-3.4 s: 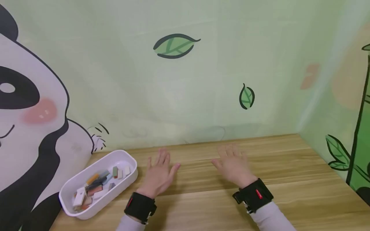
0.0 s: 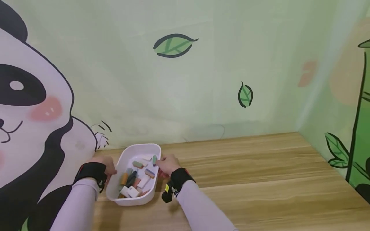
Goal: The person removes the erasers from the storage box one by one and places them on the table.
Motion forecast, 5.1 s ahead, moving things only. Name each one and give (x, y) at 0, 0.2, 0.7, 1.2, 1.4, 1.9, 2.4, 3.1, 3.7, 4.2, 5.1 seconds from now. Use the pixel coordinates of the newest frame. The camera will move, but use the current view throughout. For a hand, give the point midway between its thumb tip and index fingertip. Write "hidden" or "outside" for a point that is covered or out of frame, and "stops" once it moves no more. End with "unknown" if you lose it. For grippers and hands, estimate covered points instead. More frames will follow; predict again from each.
white plastic storage box: (135, 175) (145, 172) (176, 168) (194, 171) (199, 174) (206, 179) stops
left hand: (117, 170) (126, 171) (156, 168) (171, 170) (175, 172) (181, 175) (183, 178) (182, 175) (180, 169) stops
right hand: (158, 160) (167, 158) (192, 154) (208, 159) (212, 160) (218, 165) (219, 167) (219, 165) (207, 145) (191, 153) (196, 165)

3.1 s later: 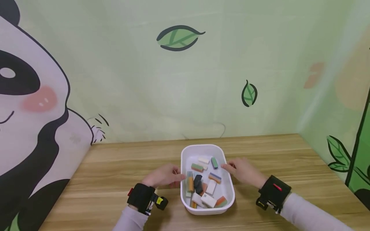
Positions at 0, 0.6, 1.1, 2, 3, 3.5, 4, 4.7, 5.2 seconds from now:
slim white eraser: (204, 160) (204, 160) (204, 160) hidden hidden hidden hidden hidden (273, 156)
right hand: (220, 164) (209, 144) (191, 151) (196, 163) (200, 160) (212, 144) (249, 142) (264, 154) (264, 154)

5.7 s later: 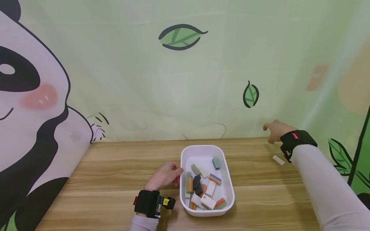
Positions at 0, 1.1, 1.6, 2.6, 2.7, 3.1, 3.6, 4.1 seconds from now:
black eraser: (197, 181) (197, 181) (203, 172) (216, 152) (224, 153) (253, 176) (276, 179) (284, 180)
right hand: (258, 135) (193, 170) (191, 180) (211, 154) (217, 154) (244, 174) (262, 177) (269, 178)

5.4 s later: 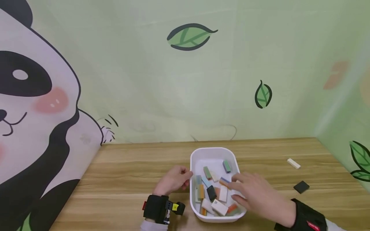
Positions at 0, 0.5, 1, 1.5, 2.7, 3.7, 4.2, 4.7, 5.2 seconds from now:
white eraser with small logo: (220, 207) (220, 207) (216, 206) (215, 204) (263, 192) (270, 184) (273, 186) stops
right hand: (224, 187) (208, 199) (209, 200) (208, 197) (251, 188) (257, 182) (247, 171) (226, 171) (217, 178)

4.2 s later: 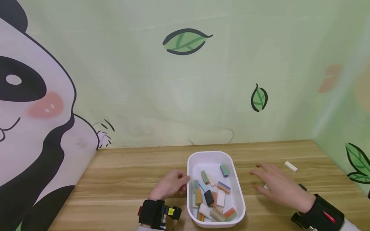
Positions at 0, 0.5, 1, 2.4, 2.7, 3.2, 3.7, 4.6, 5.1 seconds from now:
blue and orange eraser: (224, 187) (224, 187) (223, 188) (224, 190) (224, 191) (243, 163) (267, 163) (267, 172) (271, 173)
right hand: (244, 175) (223, 175) (215, 181) (217, 187) (218, 187) (231, 162) (254, 161) (257, 168) (240, 156)

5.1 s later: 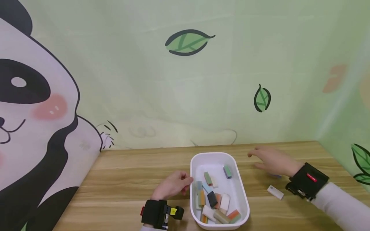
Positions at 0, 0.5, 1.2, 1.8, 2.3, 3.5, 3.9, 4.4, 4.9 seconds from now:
black eraser: (212, 199) (212, 199) (212, 199) (213, 201) (217, 203) (241, 169) (283, 149) (315, 166) (316, 175)
right hand: (243, 157) (221, 174) (210, 191) (209, 198) (212, 199) (232, 171) (267, 151) (298, 165) (300, 173)

